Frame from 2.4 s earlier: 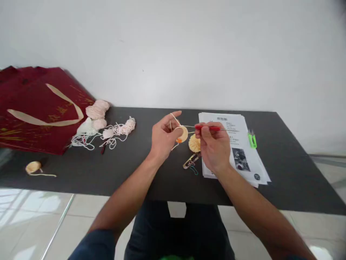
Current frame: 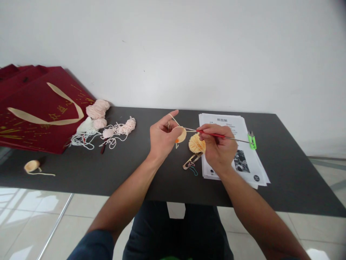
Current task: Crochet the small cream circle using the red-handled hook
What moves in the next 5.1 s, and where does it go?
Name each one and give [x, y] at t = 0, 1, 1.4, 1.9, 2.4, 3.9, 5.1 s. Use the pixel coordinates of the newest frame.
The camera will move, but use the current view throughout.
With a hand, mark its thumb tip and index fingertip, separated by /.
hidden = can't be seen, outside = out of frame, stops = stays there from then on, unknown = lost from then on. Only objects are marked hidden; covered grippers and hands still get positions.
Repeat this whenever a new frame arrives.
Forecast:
red-handled crochet hook: [213, 134] [205, 127] [204, 134] [205, 129] [211, 128] [200, 129] [210, 129]
left hand: [182, 128]/[178, 111] [187, 129]/[183, 115] [186, 126]/[180, 112] [187, 127]/[183, 113] [185, 128]/[183, 113] [189, 131]/[187, 119] [185, 129]/[181, 112]
right hand: [202, 132]/[205, 132] [201, 125]/[203, 126] [195, 132]/[196, 126] [200, 128]/[203, 126] [206, 127]/[210, 126] [196, 127]/[199, 127] [203, 127]/[208, 128]

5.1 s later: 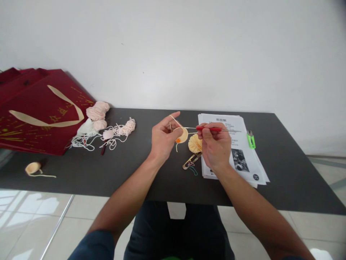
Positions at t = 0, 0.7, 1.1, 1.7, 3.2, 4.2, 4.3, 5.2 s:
red-handled crochet hook: [209, 129] [210, 134] [200, 142] [204, 133] [208, 127] [211, 130] [213, 131] [205, 143]
left hand: [185, 130]/[180, 113] [181, 128]/[177, 117] [182, 124]/[175, 115] [183, 126]/[177, 113] [187, 133]/[186, 119] [185, 131]/[182, 119] [185, 132]/[182, 119] [180, 125]/[174, 118]
right hand: [202, 128]/[207, 128] [200, 132]/[203, 131] [193, 139]/[190, 136] [196, 133]/[196, 128] [208, 119]/[202, 127] [202, 129]/[210, 129] [203, 129]/[211, 129] [194, 140]/[193, 137]

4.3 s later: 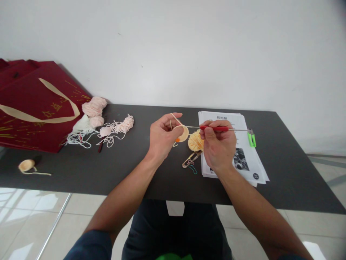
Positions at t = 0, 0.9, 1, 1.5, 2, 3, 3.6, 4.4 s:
red-handled crochet hook: [215, 129] [206, 142] [206, 141] [202, 142] [208, 131] [216, 133] [216, 136] [209, 126]
small cream crochet circle: [183, 134] [181, 128] [180, 128] [182, 128] [183, 130] [179, 136] [173, 137] [182, 134]
left hand: [184, 129]/[182, 116] [179, 122]/[174, 114] [179, 122]/[174, 114] [182, 121]/[174, 112] [185, 125]/[180, 109] [182, 131]/[181, 114] [179, 134]/[181, 122] [188, 129]/[183, 124]
right hand: [204, 127]/[212, 127] [194, 138]/[194, 135] [195, 136]/[195, 133] [191, 138]/[190, 134] [198, 129]/[199, 124] [201, 130]/[210, 131] [200, 135]/[207, 135] [203, 124]/[206, 126]

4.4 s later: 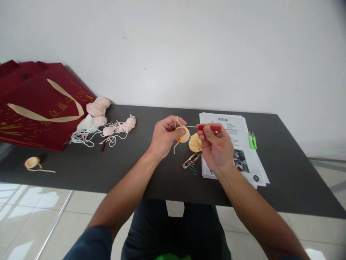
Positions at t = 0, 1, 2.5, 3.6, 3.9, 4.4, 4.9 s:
red-handled crochet hook: [209, 127] [201, 140] [209, 128] [208, 129] [213, 130] [212, 133] [201, 143]
small cream crochet circle: [183, 134] [182, 130] [173, 136] [182, 133] [182, 133] [181, 133] [182, 129]
left hand: [189, 130]/[184, 125] [185, 122]/[180, 111] [181, 132]/[183, 126] [186, 130]/[183, 114] [184, 129]/[182, 114] [183, 128]/[180, 114] [183, 123]/[176, 113]
right hand: [204, 125]/[207, 127] [192, 138]/[191, 131] [207, 125]/[209, 127] [205, 126]/[207, 127] [206, 129]/[210, 129] [204, 131]/[208, 130] [192, 142]/[192, 137]

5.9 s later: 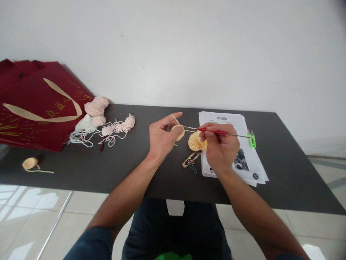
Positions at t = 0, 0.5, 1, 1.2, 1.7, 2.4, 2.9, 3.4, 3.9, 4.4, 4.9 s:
red-handled crochet hook: [214, 131] [208, 125] [204, 126] [199, 140] [207, 126] [212, 127] [208, 124] [201, 127] stops
small cream crochet circle: [179, 133] [183, 133] [181, 132] [181, 130] [180, 131] [172, 133] [178, 131] [183, 133] stops
left hand: [182, 127]/[182, 114] [187, 128]/[185, 121] [186, 124]/[182, 114] [185, 122]/[180, 112] [186, 127]/[183, 114] [177, 130]/[183, 123] [186, 128]/[184, 122] [189, 128]/[186, 114] [187, 128]/[186, 120] [186, 129]/[185, 115] [186, 129]/[185, 116]
right hand: [206, 130]/[209, 130] [204, 123]/[206, 123] [199, 126]/[201, 125] [191, 138]/[191, 132] [202, 125]/[206, 124] [207, 127]/[212, 127] [207, 123]/[209, 123] [200, 125]/[200, 125] stops

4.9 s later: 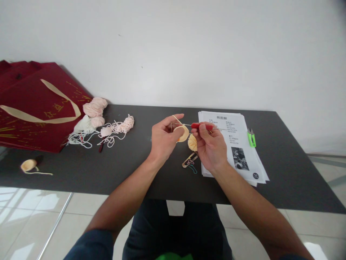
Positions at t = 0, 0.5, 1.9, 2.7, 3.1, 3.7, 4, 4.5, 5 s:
red-handled crochet hook: [202, 126] [212, 128] [212, 130] [200, 143] [198, 140] [211, 132] [213, 129] [206, 125] [203, 127]
small cream crochet circle: [183, 134] [182, 134] [181, 132] [178, 129] [180, 127] [181, 133] [179, 133] [183, 133] [182, 132]
left hand: [185, 129]/[184, 116] [184, 128]/[182, 115] [182, 125]/[179, 116] [177, 124]/[175, 118] [181, 122]/[176, 112] [183, 127]/[180, 115] [179, 127]/[183, 126] [185, 129]/[185, 122] [186, 126]/[184, 115]
right hand: [201, 123]/[201, 125] [208, 125]/[211, 126] [206, 128]/[209, 128] [191, 143]/[190, 139] [192, 140]/[189, 135] [202, 130]/[204, 130] [205, 128]/[209, 129] [204, 123]/[206, 124] [199, 126]/[200, 125]

